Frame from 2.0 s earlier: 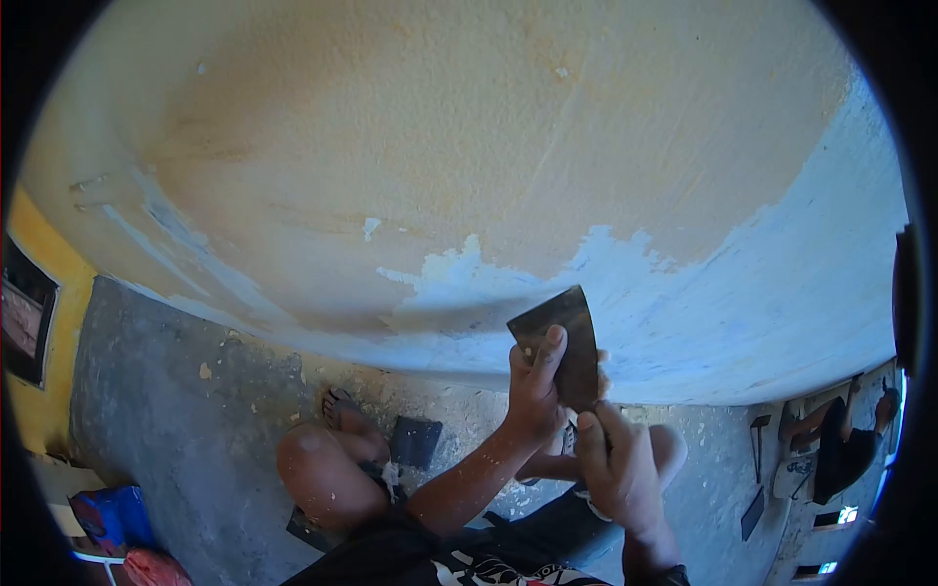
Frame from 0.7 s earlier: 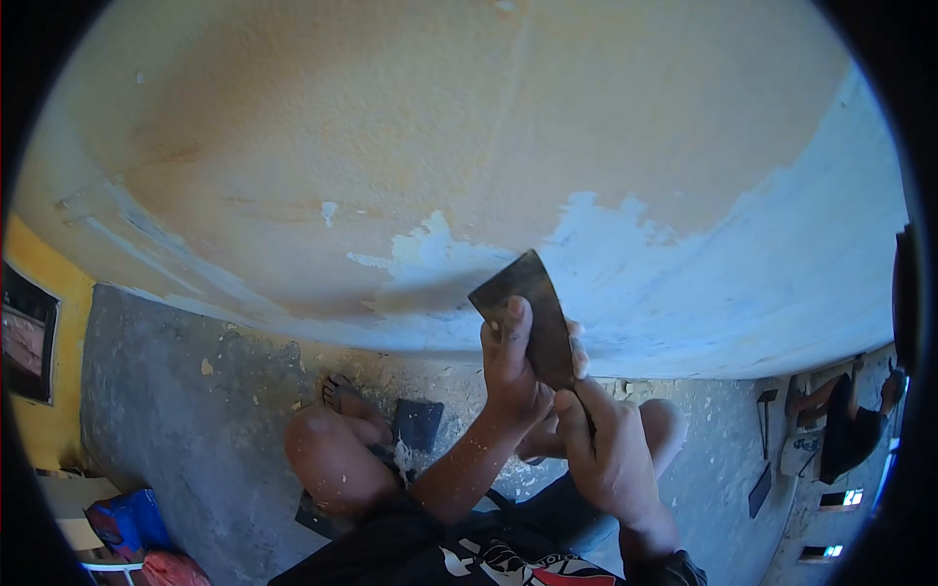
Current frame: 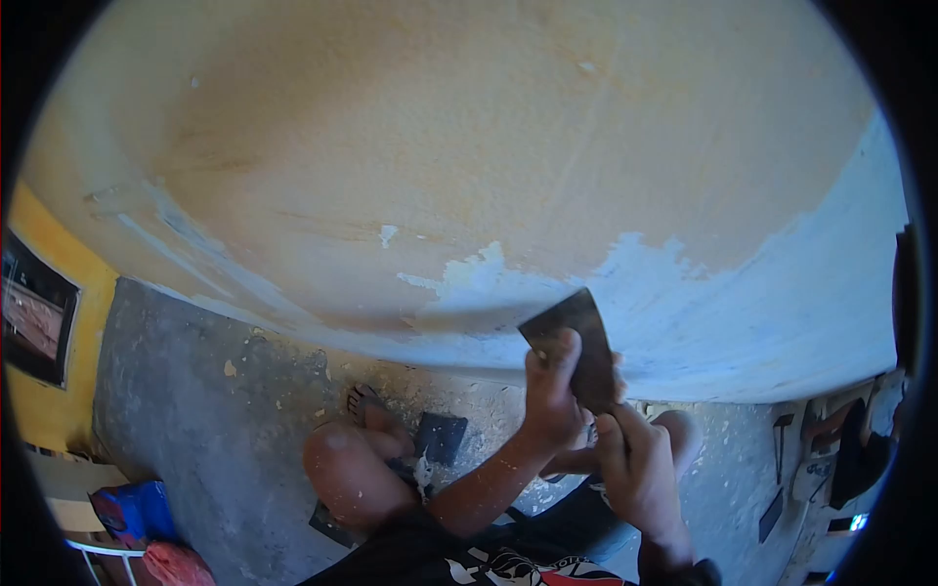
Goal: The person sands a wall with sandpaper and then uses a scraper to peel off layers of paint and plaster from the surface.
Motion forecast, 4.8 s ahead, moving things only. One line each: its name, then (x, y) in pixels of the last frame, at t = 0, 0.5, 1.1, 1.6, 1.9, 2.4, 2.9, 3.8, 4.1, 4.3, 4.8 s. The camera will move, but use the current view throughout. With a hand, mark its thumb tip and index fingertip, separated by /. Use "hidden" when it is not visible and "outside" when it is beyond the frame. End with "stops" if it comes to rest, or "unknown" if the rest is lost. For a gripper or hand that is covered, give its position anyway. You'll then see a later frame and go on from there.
metal paint scraper: (577, 350) (532, 329) (525, 327) (555, 342) (540, 335) (532, 336) (528, 337) (558, 436) (769, 364) (769, 375) (743, 375)
left hand: (552, 327)/(585, 336) (509, 318)/(549, 315) (493, 315)/(537, 315) (526, 317)/(563, 323) (511, 312)/(552, 317) (513, 318)/(548, 325) (503, 315)/(538, 319) (479, 454)/(476, 439) (450, 456)/(451, 430) (403, 496)/(414, 466) (350, 474)/(355, 455)
right hand: (600, 423)/(594, 415) (565, 408)/(562, 405) (559, 410)/(555, 405) (570, 425)/(569, 424) (563, 418)/(561, 411) (556, 423)/(555, 425) (556, 416)/(554, 422) (588, 470)/(581, 462) (735, 403)/(703, 394) (739, 413)/(710, 398) (720, 418)/(689, 412)

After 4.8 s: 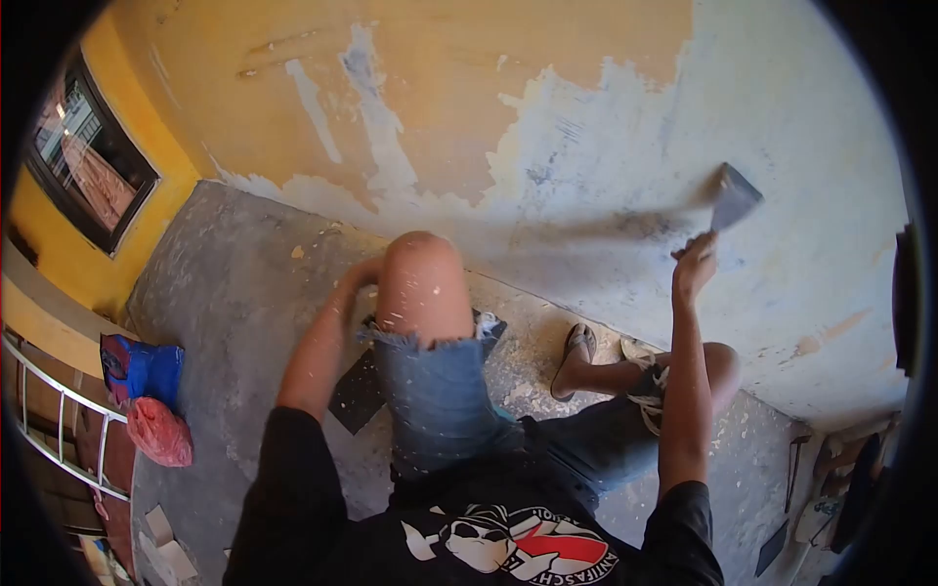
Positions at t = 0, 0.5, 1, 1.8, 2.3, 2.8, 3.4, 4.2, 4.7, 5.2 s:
metal paint scraper: (731, 204) (727, 151) (608, 192) (579, 163) (573, 134) (574, 124) (575, 118) (563, 120) (548, 129) (535, 101)
left hand: (412, 254)/(420, 249) (369, 229)/(370, 220) (380, 195)/(378, 185) (580, 152)/(592, 161) (577, 122)/(593, 136) (580, 112)/(593, 127) (581, 103)/(594, 119) (569, 106)/(583, 122) (554, 117)/(568, 131) (541, 98)/(554, 112)
right hand: (721, 241)/(697, 248) (735, 202)/(722, 213) (617, 234)/(606, 243) (588, 205)/(575, 217) (577, 177)/(568, 191) (578, 170)/(566, 183) (579, 170)/(567, 182) (566, 168)/(557, 180) (552, 172)/(543, 187) (546, 143)/(538, 157)

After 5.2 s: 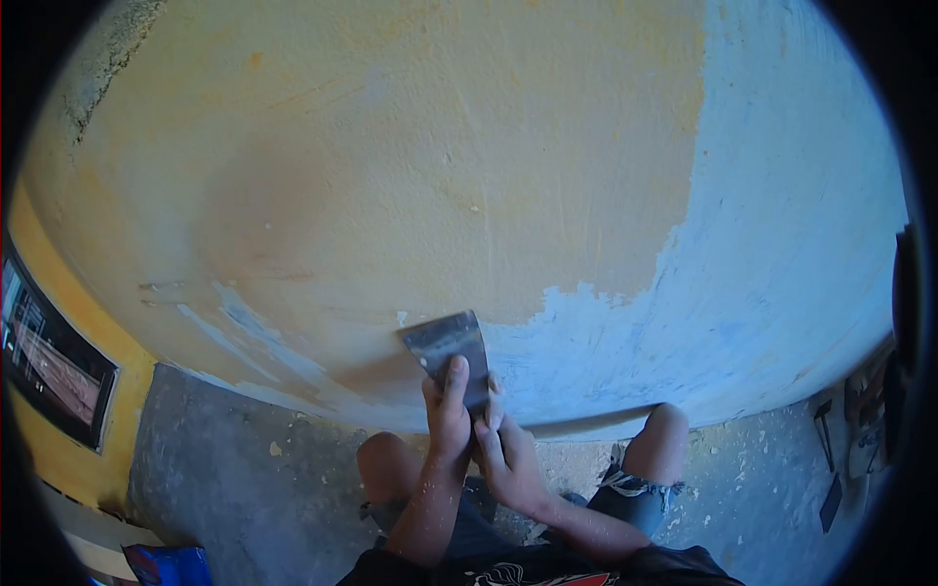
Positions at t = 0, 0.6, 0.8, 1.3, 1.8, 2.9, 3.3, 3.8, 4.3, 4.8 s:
metal paint scraper: (454, 360) (469, 367) (480, 372) (500, 371) (501, 370) (512, 341) (520, 367) (561, 404) (558, 395) (559, 394)
left hand: (461, 366)/(484, 368) (475, 371)/(498, 373) (489, 374)/(512, 373) (509, 367)/(526, 370) (508, 368)/(528, 370) (524, 346)/(541, 352) (535, 362)/(553, 369) (575, 402)/(586, 409) (571, 391)/(577, 389) (569, 389)/(575, 386)
right hand: (485, 424)/(480, 432) (492, 431)/(487, 437) (502, 436)/(495, 442) (517, 435)/(510, 444) (520, 438)/(511, 445) (531, 419)/(525, 432) (538, 436)/(530, 443) (569, 457)/(562, 458) (573, 446)/(569, 454) (571, 444)/(564, 449)

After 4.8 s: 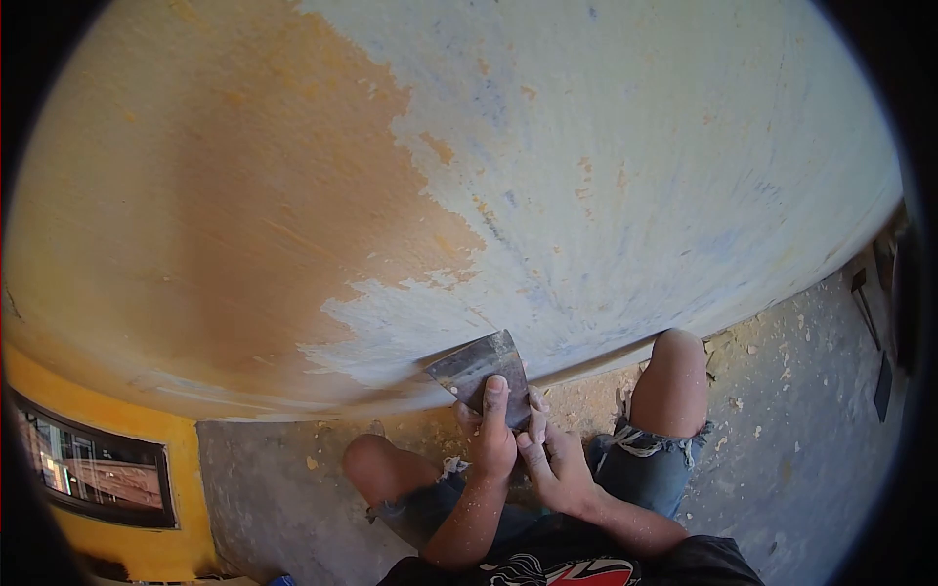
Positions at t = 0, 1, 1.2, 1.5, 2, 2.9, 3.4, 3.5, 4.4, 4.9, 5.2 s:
metal paint scraper: (488, 379) (483, 382) (481, 381) (444, 344) (466, 375) (455, 350) (460, 353) (471, 357) (495, 350) (544, 468) (530, 427)
left hand: (490, 376)/(506, 364) (491, 381)/(513, 375) (488, 379)/(512, 378) (447, 350)/(489, 350) (475, 371)/(503, 363) (466, 355)/(500, 344) (474, 357)/(511, 347) (479, 356)/(516, 351) (500, 341)/(512, 337) (528, 447)/(528, 442) (472, 447)/(484, 429)
right hand: (521, 438)/(521, 440) (518, 444)/(516, 446) (512, 443)/(510, 449) (497, 430)/(501, 439) (510, 442)/(508, 442) (513, 439)/(516, 445) (509, 446)/(512, 454) (515, 441)/(517, 451) (540, 428)/(537, 431) (561, 487)/(560, 499) (528, 441)/(528, 448)

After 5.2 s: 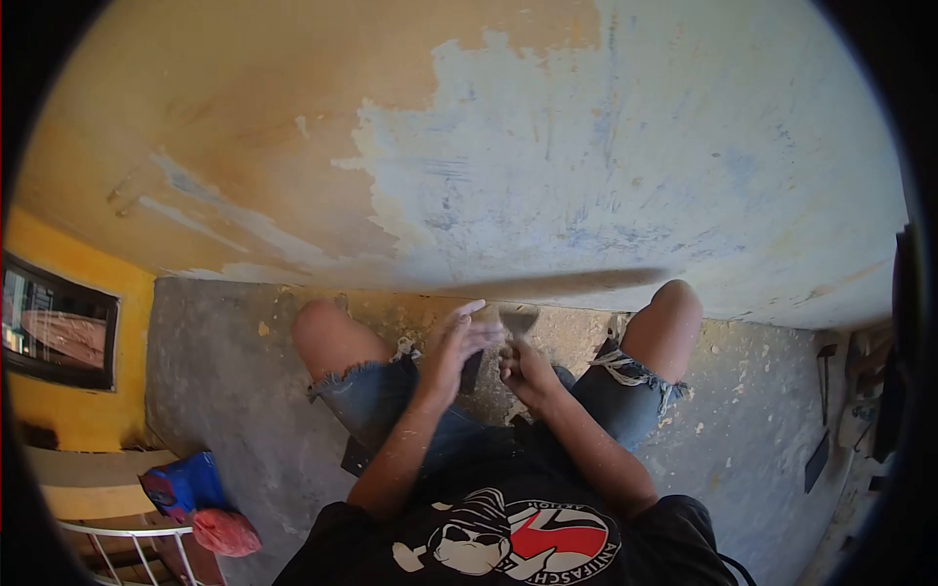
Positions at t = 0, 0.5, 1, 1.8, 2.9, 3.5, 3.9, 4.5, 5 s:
metal paint scraper: (516, 325) (515, 340) (480, 326) (495, 276) (496, 265) (502, 277) (507, 281) (503, 288) (517, 357)
left hand: (467, 318)/(480, 305) (315, 380)/(314, 369) (458, 330)/(463, 331) (482, 273)/(499, 270) (508, 253)/(530, 271) (497, 261)/(518, 276) (504, 267)/(526, 284) (490, 276)/(517, 288) (510, 336)/(531, 360)
right hand: (509, 340)/(509, 346) (521, 359)/(513, 359) (487, 350)/(475, 356) (510, 308)/(512, 289) (513, 289)/(510, 274) (514, 290)/(512, 276) (511, 307)/(510, 292) (498, 307)/(494, 294) (520, 365)/(520, 357)

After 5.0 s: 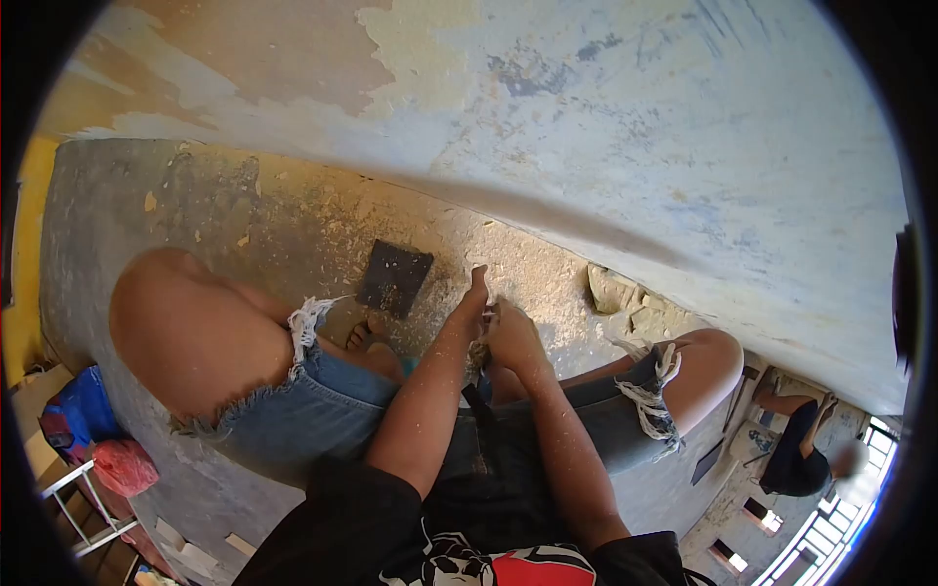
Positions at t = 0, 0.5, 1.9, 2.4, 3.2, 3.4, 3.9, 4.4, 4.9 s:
metal paint scraper: (488, 297) (541, 252) (728, 345) (895, 343) hidden hidden hidden hidden hidden
left hand: (483, 264)/(497, 296) (503, 297)/(492, 301) (545, 288)/(542, 282) outside unknown
right hand: (497, 318)/(497, 302) (548, 279)/(548, 257) (733, 412)/(735, 380) (842, 401)/(836, 362) (854, 437)/(821, 434) (883, 421)/(853, 432) unknown

